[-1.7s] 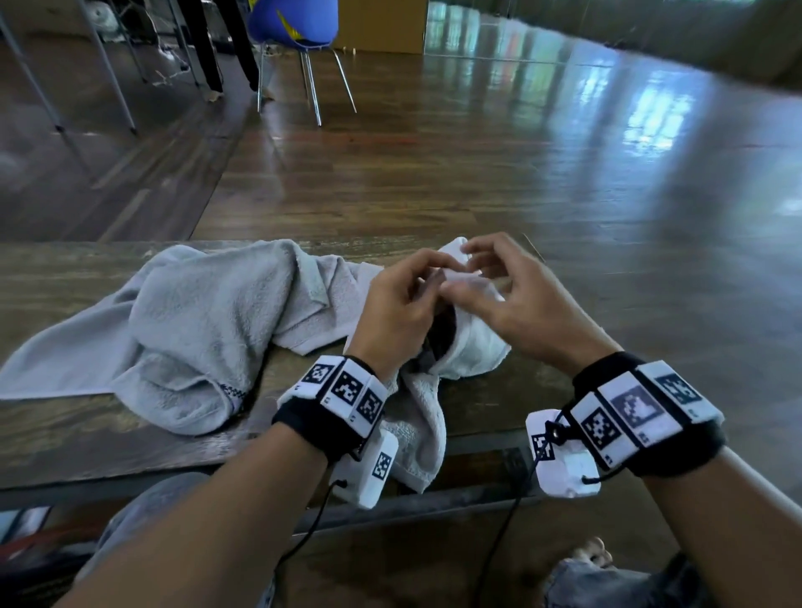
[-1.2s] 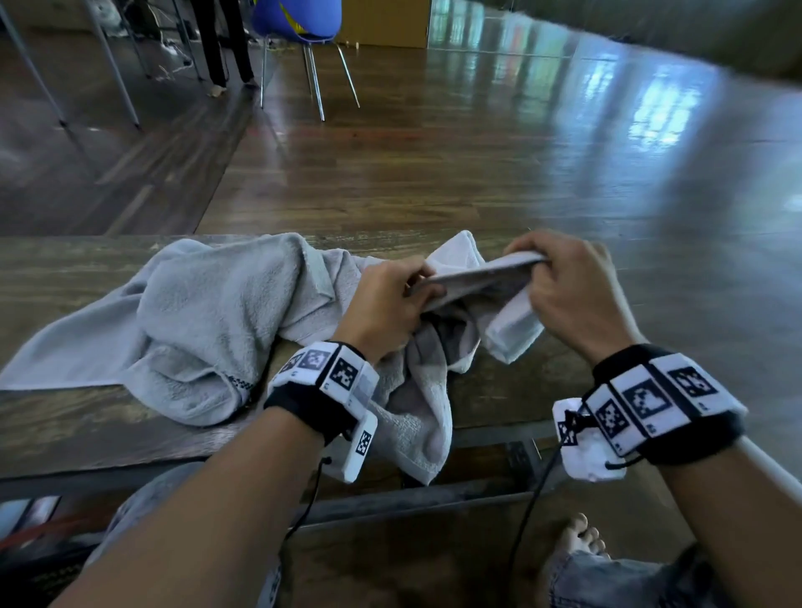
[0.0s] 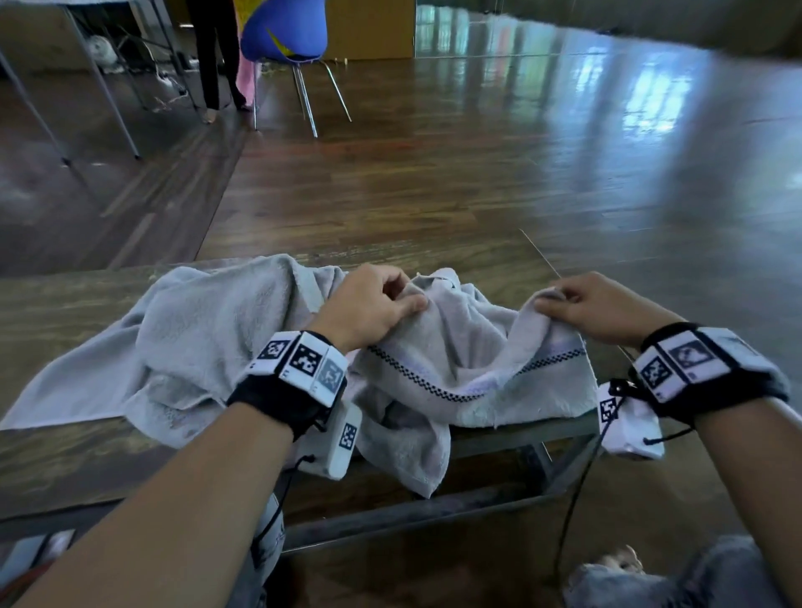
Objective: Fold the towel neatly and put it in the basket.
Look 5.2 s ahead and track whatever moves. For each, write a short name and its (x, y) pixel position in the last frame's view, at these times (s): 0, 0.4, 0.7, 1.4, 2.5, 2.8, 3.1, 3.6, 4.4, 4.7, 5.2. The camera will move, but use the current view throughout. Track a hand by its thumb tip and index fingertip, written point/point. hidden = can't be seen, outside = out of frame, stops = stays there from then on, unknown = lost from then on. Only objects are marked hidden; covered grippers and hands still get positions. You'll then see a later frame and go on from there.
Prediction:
small grey towel with checkered stripe: (476, 357) (477, 364) (490, 293) (479, 334) (337, 216) (336, 116) (346, 181) (336, 205) (385, 226) (403, 235) (473, 323)
left hand: (428, 297)/(414, 304) (460, 314)/(441, 313) (480, 291)/(468, 288) (482, 290)/(473, 295) (341, 146)/(314, 165) (220, 41)/(228, 63) (244, 131)/(246, 137) (224, 171)/(230, 180) (268, 193)/(269, 204) (269, 215)/(265, 246) (249, 279)/(201, 321)
right hand: (532, 306)/(533, 316) (484, 355)/(490, 364) (530, 232)/(518, 229) (503, 306)/(509, 318) (361, 153)/(363, 163) (416, 59)/(406, 72) (443, 133)/(437, 142) (438, 184)/(429, 182) (487, 217)/(480, 219) (538, 215)/(531, 226) (656, 269)/(639, 291)

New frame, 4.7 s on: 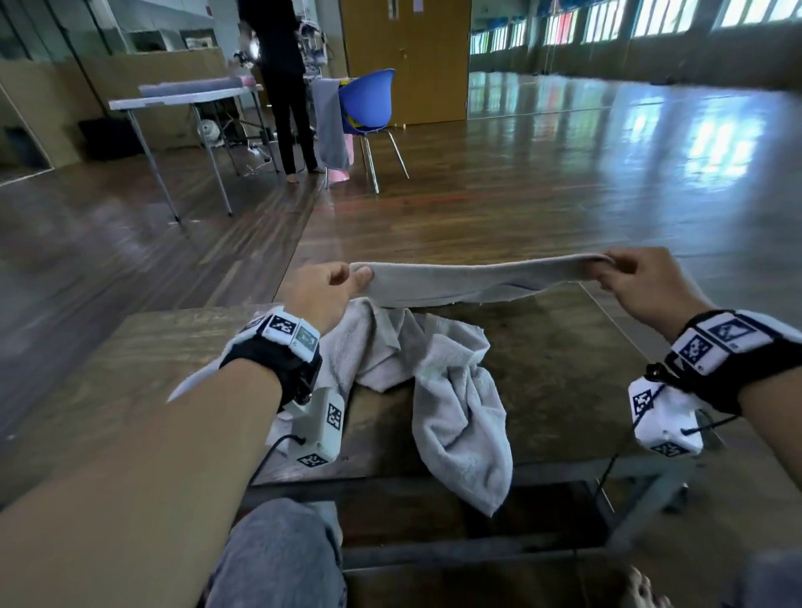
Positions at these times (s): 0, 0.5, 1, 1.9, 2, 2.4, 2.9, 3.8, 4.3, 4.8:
small grey towel with checkered stripe: (470, 283) (532, 352) (525, 427) (487, 400) (480, 390) (484, 397) (490, 414) (518, 394) (530, 398) (533, 401)
left hand: (368, 268)/(363, 291) (370, 315)/(339, 342) (386, 389)/(368, 405) (401, 314)/(395, 327) (398, 312)/(390, 325) (399, 376)/(383, 388) (473, 357)/(473, 333) (497, 302)/(496, 312) (515, 309)/(514, 315) (549, 313)/(542, 318)
right hand: (587, 268)/(580, 277) (684, 314)/(672, 332) (665, 365)/(670, 388) (532, 326)/(537, 334) (530, 320)/(533, 325) (523, 357)/(527, 356) (526, 371)/(523, 376) (528, 322)/(532, 316) (534, 327)/(542, 317) (545, 322)/(553, 313)

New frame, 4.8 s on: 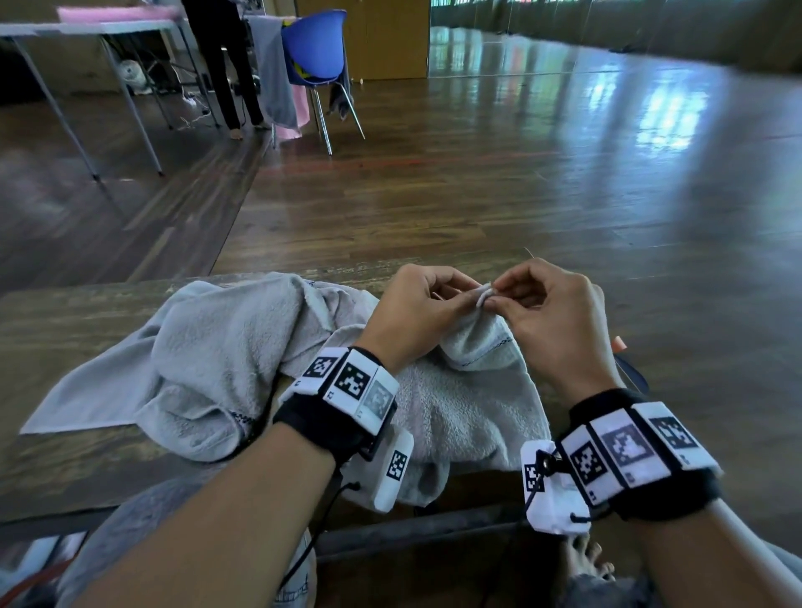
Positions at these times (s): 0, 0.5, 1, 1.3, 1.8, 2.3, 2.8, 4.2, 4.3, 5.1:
small grey towel with checkered stripe: (470, 391) (467, 394) (471, 398) (461, 379) (440, 383) (430, 371) (432, 388) (493, 360) (496, 352) (473, 348)
left hand: (490, 291)/(483, 297) (480, 295)/(475, 296) (473, 315)/(460, 313) (428, 313)/(411, 325) (351, 312)/(350, 315) (341, 278)/(336, 269) (343, 317)/(320, 326) (393, 335)/(375, 337) (399, 304)/(382, 310) (383, 313)/(368, 321)
right hand: (486, 301)/(494, 291) (479, 299)/(474, 285) (473, 297)/(473, 291) (536, 270)/(541, 269) (576, 289)/(582, 291) (580, 269)/(580, 275) (558, 325)/(536, 350) (602, 358)/(603, 367) (610, 321)/(608, 330) (549, 322)/(552, 321)

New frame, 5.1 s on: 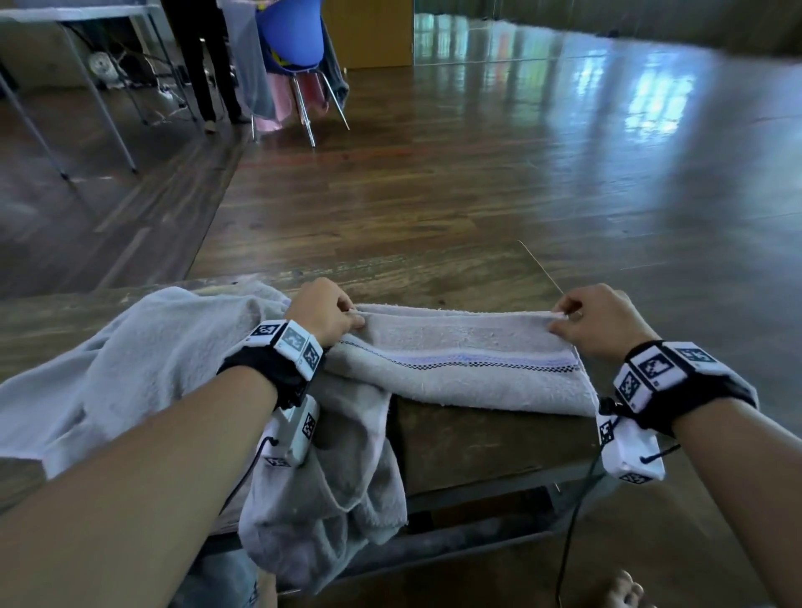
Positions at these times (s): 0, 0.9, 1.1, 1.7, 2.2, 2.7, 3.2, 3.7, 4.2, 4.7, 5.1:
small grey towel with checkered stripe: (466, 357) (478, 350) (476, 349) (476, 350) (476, 361) (478, 355) (471, 360) (476, 356) (463, 353) (506, 365) (508, 367)
left hand: (364, 320)/(348, 330) (377, 353)/(342, 364) (372, 361)/(345, 360) (351, 357)/(335, 353) (432, 385)/(415, 379) (452, 388)/(456, 345) (404, 359)/(397, 326) (399, 365)/(356, 355) (443, 296)/(442, 274) (483, 420)/(505, 361) (481, 409)/(497, 392)
right hand: (550, 324)/(554, 324) (599, 380)/(621, 414) (592, 363)/(623, 406) (611, 374)/(622, 378) (530, 368)/(539, 381) (451, 408)/(453, 341) (487, 386)/(514, 333) (443, 392)/(457, 345) (483, 280)/(473, 310) (536, 365)/(551, 368) (541, 367)/(567, 344)

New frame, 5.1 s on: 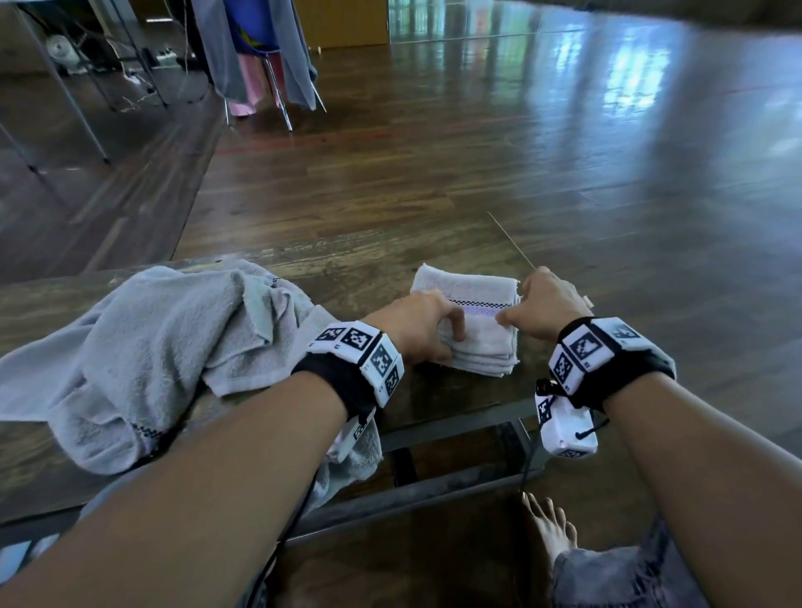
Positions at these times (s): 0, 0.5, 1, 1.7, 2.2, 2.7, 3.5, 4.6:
small grey towel with checkered stripe: (471, 320) (471, 318) (475, 321) (471, 341) (459, 341) (463, 343) (458, 347) outside
left hand: (448, 356)/(461, 341) (456, 355)/(463, 331) (459, 349)/(461, 339) (448, 329)/(437, 305) (453, 328)/(426, 296) (436, 328)/(412, 297) (428, 327)/(400, 319) outside
right hand: (501, 319)/(525, 299) (506, 312)/(516, 320) (512, 303)/(518, 324) (507, 315)/(511, 293) (464, 335)/(486, 297) (492, 330)/(507, 305) (492, 343)/(514, 313) outside

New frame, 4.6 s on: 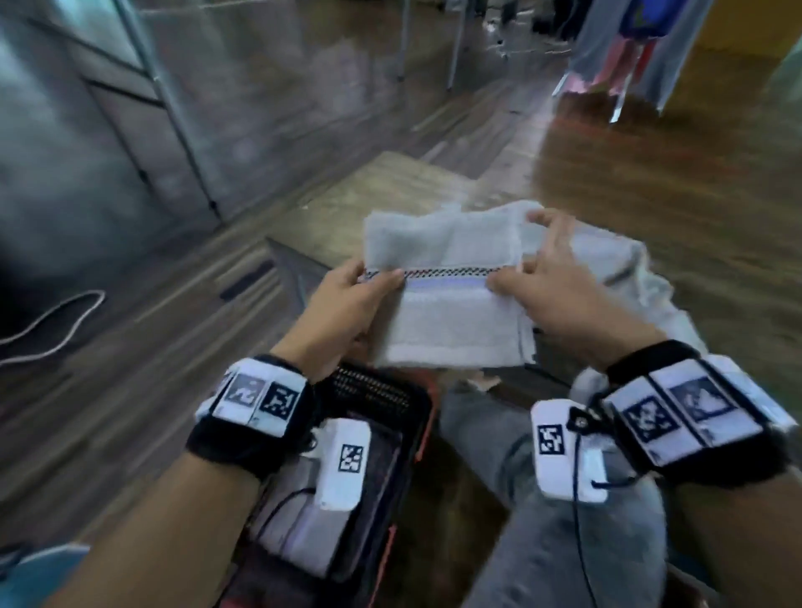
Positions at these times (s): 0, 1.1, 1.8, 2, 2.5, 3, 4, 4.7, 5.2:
small grey towel with checkered stripe: (447, 288) (333, 432) (355, 426) (355, 426) hidden hidden hidden hidden hidden
small grey towel with checkered stripe: (670, 320) (670, 320) (670, 320) (670, 320) (670, 320) (663, 400) outside outside outside
left hand: (404, 274)/(409, 270) (323, 462)/(330, 466) (347, 393)/(350, 410) (391, 329)/(391, 354) (711, 224)/(664, 255) (645, 406)/(629, 377) outside (741, 359)/(735, 352) outside
right hand: (487, 273)/(517, 221) (355, 417)/(357, 411) (323, 334)/(326, 346) (385, 266)/(385, 280) (788, 268)/(773, 283) (719, 392)/(730, 370) outside outside outside

